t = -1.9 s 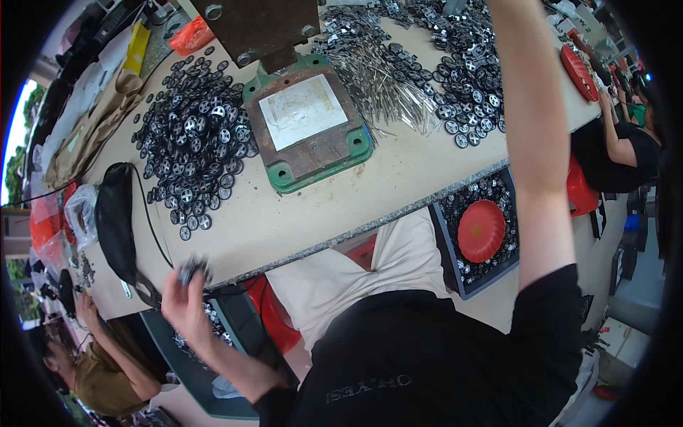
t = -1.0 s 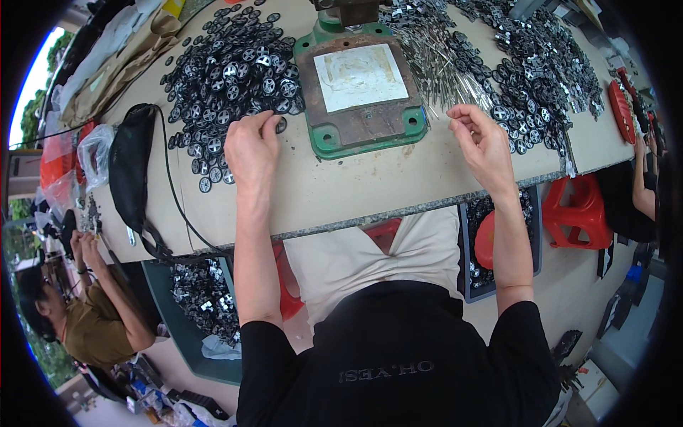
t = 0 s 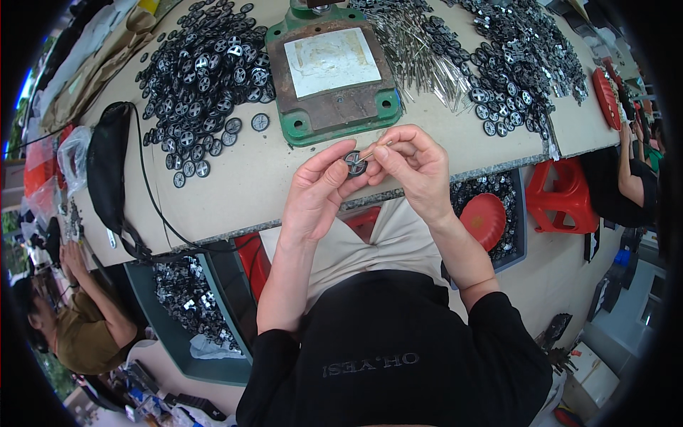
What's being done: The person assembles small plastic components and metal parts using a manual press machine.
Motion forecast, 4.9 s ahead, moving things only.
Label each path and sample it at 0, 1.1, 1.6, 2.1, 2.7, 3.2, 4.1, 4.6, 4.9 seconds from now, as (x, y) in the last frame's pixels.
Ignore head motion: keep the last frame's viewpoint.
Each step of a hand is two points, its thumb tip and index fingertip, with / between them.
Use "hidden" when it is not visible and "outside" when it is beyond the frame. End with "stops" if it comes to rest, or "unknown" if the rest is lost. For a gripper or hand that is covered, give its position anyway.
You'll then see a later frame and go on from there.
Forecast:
black and silver toy wheel: (355, 163) (356, 160) (361, 158) (367, 159) (368, 161) (369, 163) (362, 171) (366, 170) (370, 171)
thin metal axle pin: (369, 155) hidden (379, 151) (388, 153) (389, 155) (388, 158) hidden hidden (392, 145)
small gray toy car chassis: hidden hidden (435, 89) (418, 135) (414, 138) (411, 140) (370, 156) (376, 155) (380, 155)
black and silver toy wheel: hidden hidden hidden hidden hidden hidden hidden (443, 42) (405, 130)
left hand: (337, 164)/(351, 143) (339, 159)/(352, 141) (349, 157)/(358, 138) (362, 160)/(365, 143) (360, 162)/(364, 144) (368, 170)/(366, 151) (351, 166)/(358, 144) (355, 164)/(364, 144) (364, 167)/(369, 144)
right hand: (382, 152)/(380, 141) (446, 28)/(452, 23) (456, 79)/(430, 79) (421, 149)/(413, 135) (416, 152)/(410, 138) (413, 153)/(409, 141) (442, 100)/(440, 80) (442, 59)/(444, 48) (415, 138)/(408, 124)

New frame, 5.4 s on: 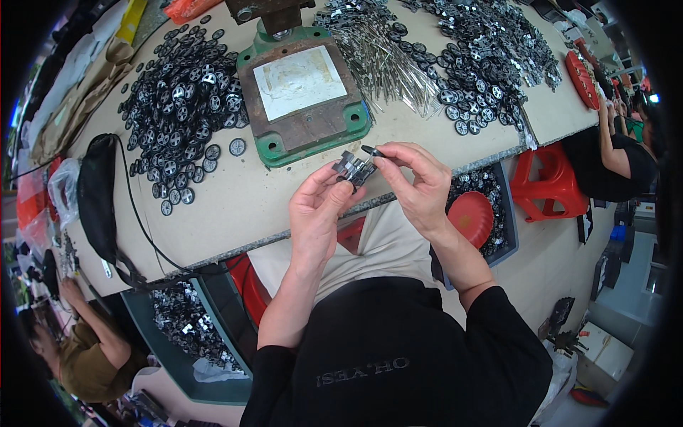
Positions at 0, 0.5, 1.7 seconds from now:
black and silver toy wheel: (347, 186) (347, 187) (292, 74)
small gray toy car chassis: (354, 169) (358, 175) (281, 67)
black and silver toy wheel: (372, 152) (377, 164) (286, 56)
left hand: (346, 184)/(343, 162) (349, 189)/(346, 166) (286, 71)/(273, 60)
right hand: (381, 161)/(381, 147) (383, 175)/(374, 154) (435, 38)/(428, 26)

